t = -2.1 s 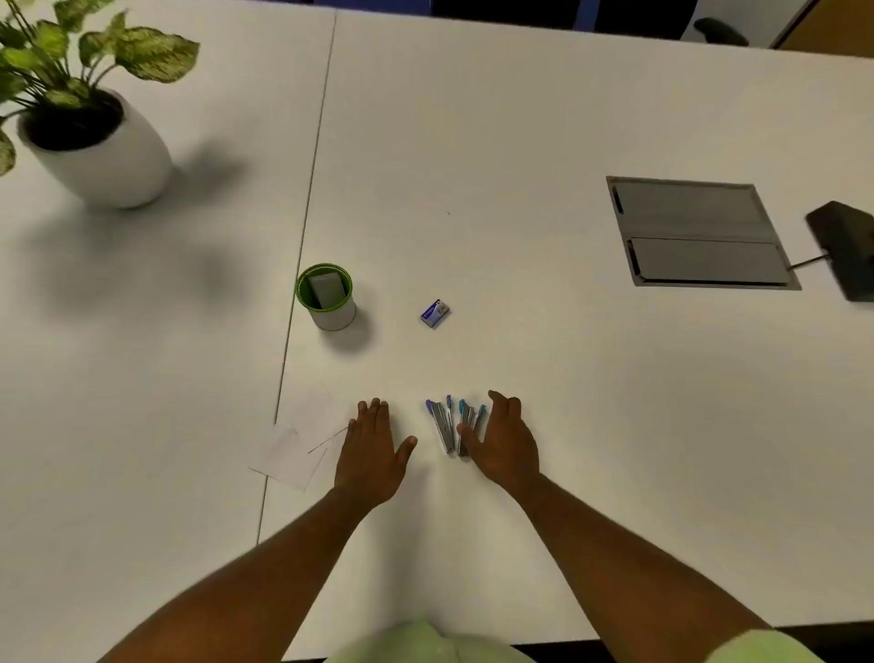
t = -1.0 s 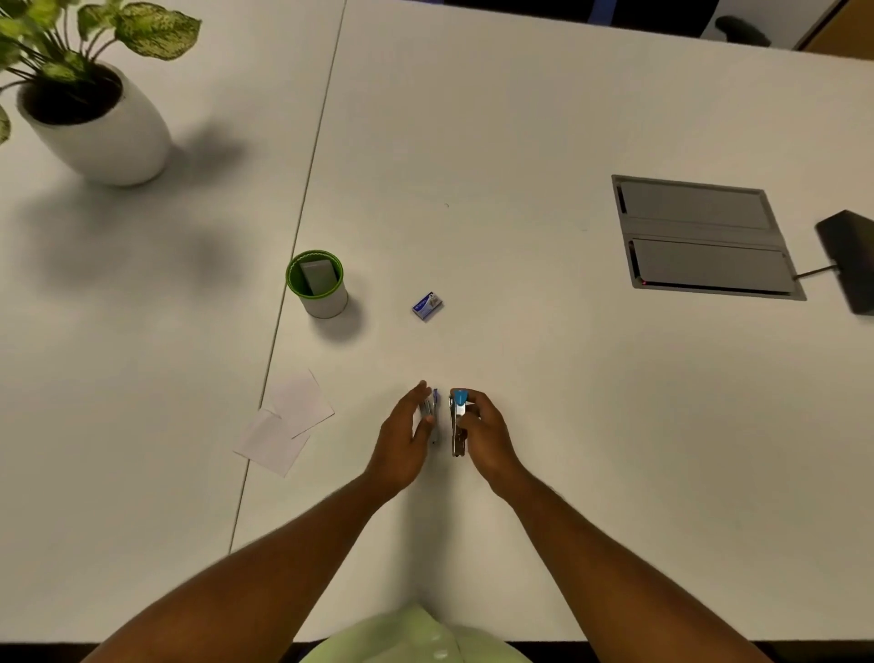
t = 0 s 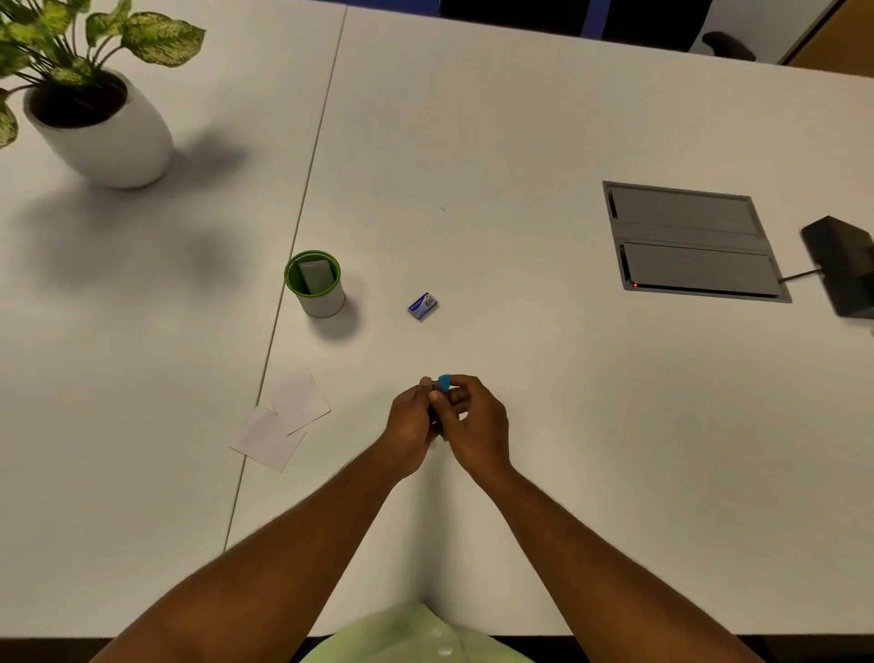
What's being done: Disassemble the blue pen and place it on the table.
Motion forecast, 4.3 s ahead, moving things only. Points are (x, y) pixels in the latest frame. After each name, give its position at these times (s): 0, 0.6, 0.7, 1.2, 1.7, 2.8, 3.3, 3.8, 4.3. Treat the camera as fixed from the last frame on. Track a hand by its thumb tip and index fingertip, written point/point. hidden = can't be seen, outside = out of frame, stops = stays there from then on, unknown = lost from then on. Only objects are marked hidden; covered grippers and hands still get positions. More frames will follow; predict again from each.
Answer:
metal stapler with light-blue tips: (441, 402) (436, 401) (435, 402) (430, 403) (433, 409) (430, 420) (437, 427) (437, 430) (436, 435)
left hand: (424, 382)/(452, 388) (419, 388)/(447, 394) (418, 389)/(446, 396) (408, 387)/(430, 390) (410, 376)/(431, 382) (405, 378)/(422, 370) (422, 385)/(438, 374) (422, 389)/(441, 376) (421, 394)/(441, 382)
right hand: (434, 390)/(444, 379) (433, 393)/(441, 388) (432, 394)/(441, 390) (431, 393)/(443, 390) (438, 401)/(436, 391) (448, 425)/(450, 423) (429, 378)/(438, 386) (430, 385)/(434, 387) (432, 392)/(433, 395)

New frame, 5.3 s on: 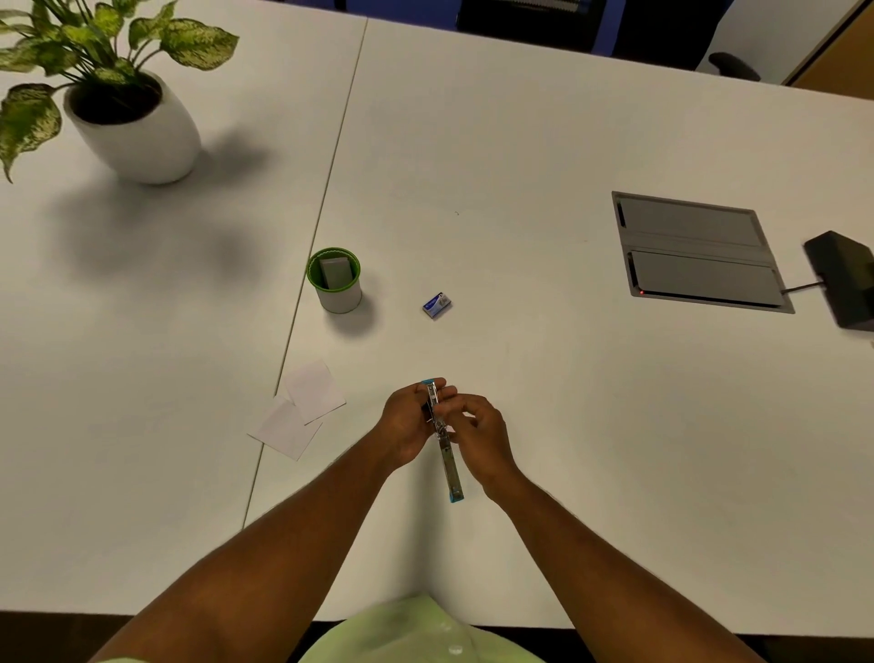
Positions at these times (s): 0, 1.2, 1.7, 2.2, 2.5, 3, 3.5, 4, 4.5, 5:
metal stapler with light-blue tips: (442, 437) (450, 443) (464, 436) (507, 431) (497, 433) (477, 414) (473, 408) (471, 405) (463, 414) (463, 414)
left hand: (430, 395)/(447, 387) (441, 400)/(453, 394) (453, 383)/(460, 397) (511, 381)/(484, 394) (494, 384)/(480, 397) (425, 376)/(426, 378) (355, 403)/(335, 371) (351, 393)/(329, 359) stops
right hand: (447, 408)/(439, 408) (462, 401)/(455, 409) (459, 422)/(464, 419) (504, 423)/(492, 423) (495, 424)/(486, 424) (469, 421)/(477, 416) (469, 417)/(473, 411) (458, 413)/(474, 404) (522, 412)/(526, 402) (521, 404)/(518, 405)

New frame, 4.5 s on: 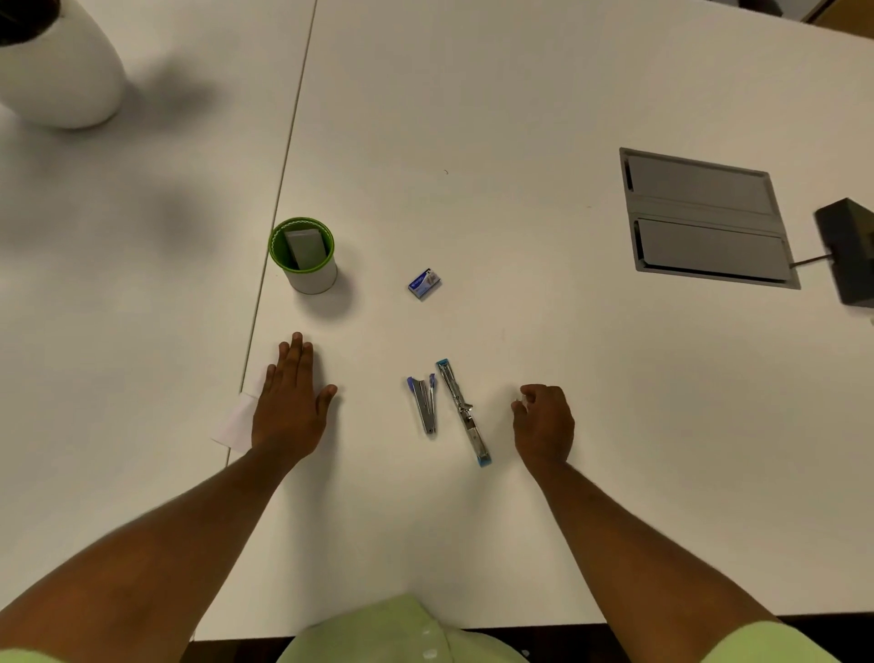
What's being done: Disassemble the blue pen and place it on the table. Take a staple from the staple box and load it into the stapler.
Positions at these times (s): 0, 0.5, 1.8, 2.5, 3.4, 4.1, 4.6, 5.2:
metal stapler with light-blue tips: (464, 413) (464, 413) (464, 413) (464, 413) (468, 408) (461, 448) (439, 489) (437, 482)
left hand: (328, 386)/(301, 347) (322, 388)/(294, 349) (323, 366)/(294, 325) (321, 366)/(293, 325) (417, 377)/(418, 344) (412, 448)/(417, 429) (384, 498)/(388, 479) (356, 475)/(376, 448)
right hand: (519, 406)/(523, 394) (518, 397)/(515, 398) (306, 241)/(301, 229) (364, 292)/(365, 287) (459, 412)/(471, 407) (468, 456)/(468, 447) (446, 494)/(441, 483) (481, 456)/(458, 439)

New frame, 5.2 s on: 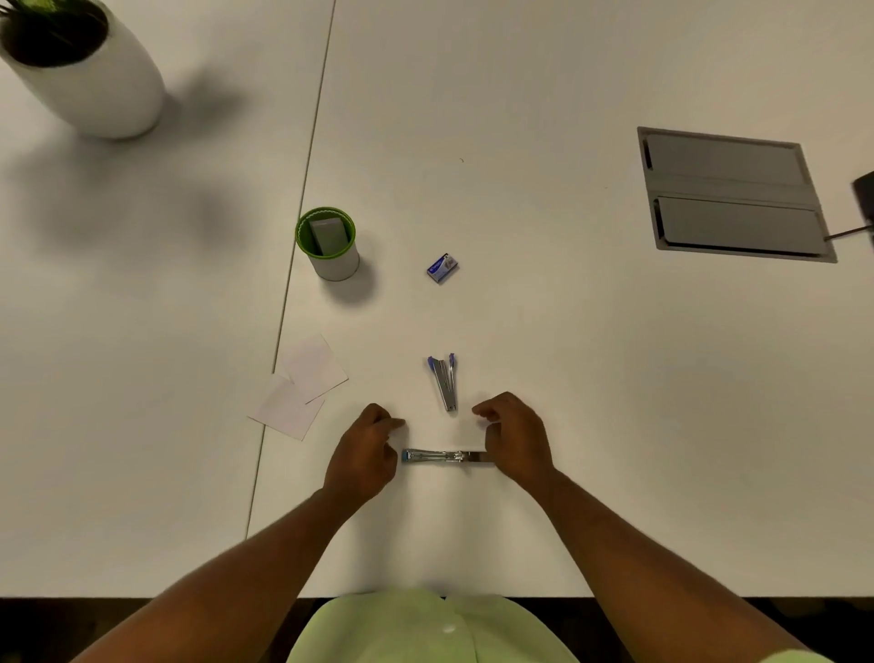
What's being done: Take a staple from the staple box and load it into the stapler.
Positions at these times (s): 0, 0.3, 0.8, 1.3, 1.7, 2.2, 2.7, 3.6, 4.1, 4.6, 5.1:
small blue and white staple box: (441, 268) (441, 268) (441, 268) (443, 285) (439, 342) (419, 374) (407, 383) stops
short strip of staples: hidden hidden hidden hidden hidden hidden hidden hidden (440, 384) (469, 368) (509, 401)
left hand: (381, 447)/(399, 423) (381, 369)/(388, 356) (413, 285)/(410, 282) (435, 289)/(442, 283) (425, 345)/(423, 340) (409, 378)/(407, 363) (409, 380)/(404, 372) stops
right hand: (500, 430)/(478, 413) (475, 349)/(472, 339) (455, 282)/(465, 263) (450, 286)/(461, 285) (445, 347)/(459, 345) (433, 373)/(433, 363) (439, 382)/(429, 376) (436, 383)/(442, 383) (441, 384)/(449, 386) (472, 371)/(474, 376) (517, 406)/(512, 411)

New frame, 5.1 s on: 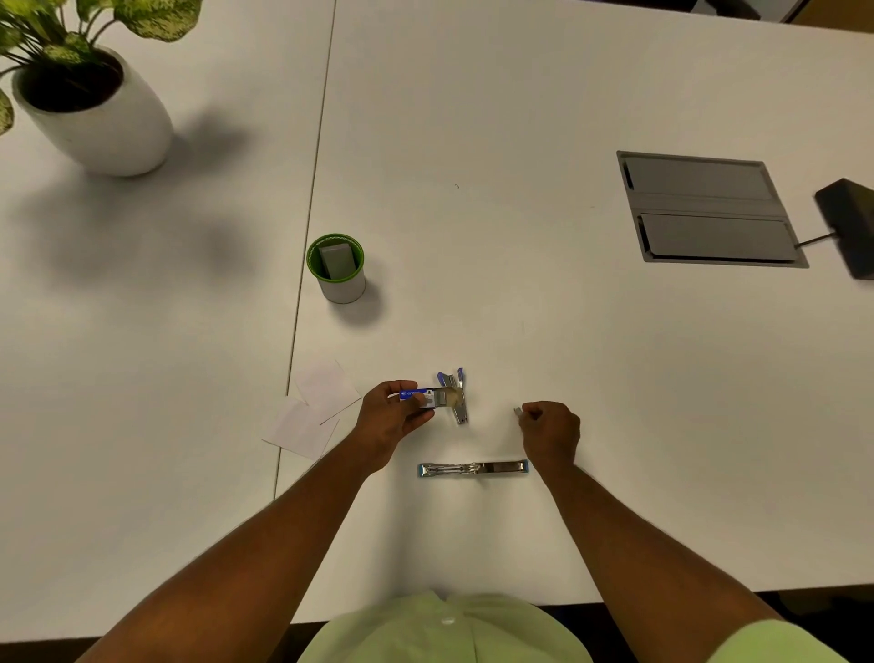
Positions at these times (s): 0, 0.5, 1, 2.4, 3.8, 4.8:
small blue and white staple box: (421, 398) (429, 397) (431, 400) (440, 293) (431, 285) (431, 285)
left hand: (425, 398)/(416, 388) (432, 397)/(424, 386) (435, 399)/(435, 388) (403, 337)/(385, 303) (399, 404)/(390, 376) (437, 484)/(430, 454)
right hand: (527, 416)/(522, 422) (462, 396)/(460, 395) (455, 402)/(456, 398) (446, 297)/(456, 292) (504, 379)/(505, 377) (512, 418)/(529, 414)

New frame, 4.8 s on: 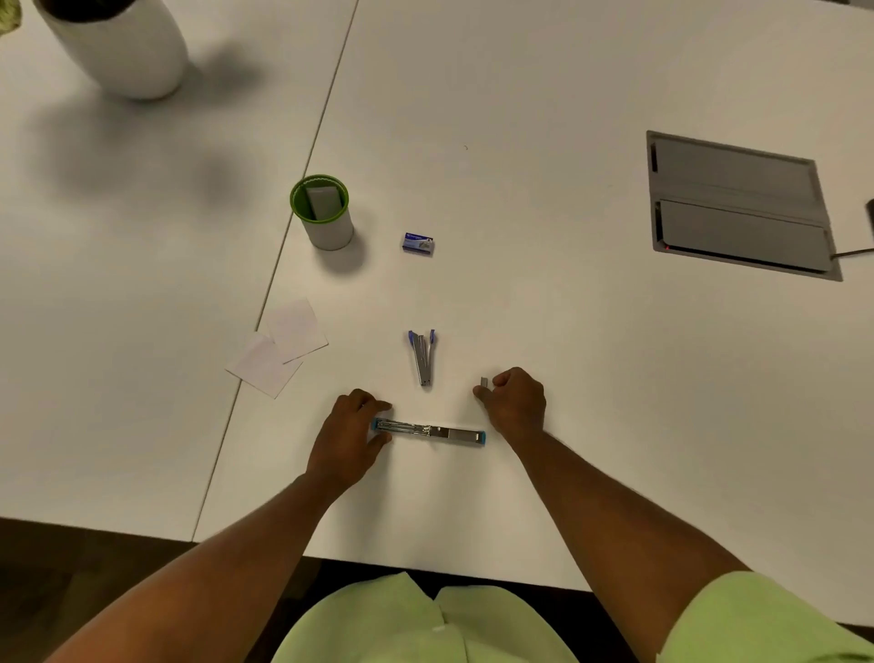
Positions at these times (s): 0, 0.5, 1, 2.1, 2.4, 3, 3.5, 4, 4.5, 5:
metal stapler with light-blue tips: (429, 431) (428, 429) (418, 422) (401, 388) (397, 386) (401, 388) (406, 393) (405, 400) (398, 401) (403, 396)
short strip of staples: (485, 383) (474, 381) (437, 400) (407, 385) (403, 382) (407, 386) (405, 392) (401, 398) hidden hidden
left hand: (387, 439)/(386, 408) (386, 429)/(387, 418) (382, 411)/(380, 401) (372, 382)/(378, 373) (367, 380)/(375, 370) (375, 383)/(383, 373) (373, 391)/(382, 379) (378, 405)/(390, 396) (378, 398)/(382, 390) (396, 400)/(398, 390)
right hand: (477, 388)/(496, 387) (468, 383)/(480, 393) (430, 409)/(444, 411) (411, 392)/(413, 377) (410, 390)/(410, 378) (415, 396)/(414, 384) (411, 395)/(418, 379) (411, 396)/(411, 381) (400, 397)/(397, 381) (396, 406)/(412, 398)

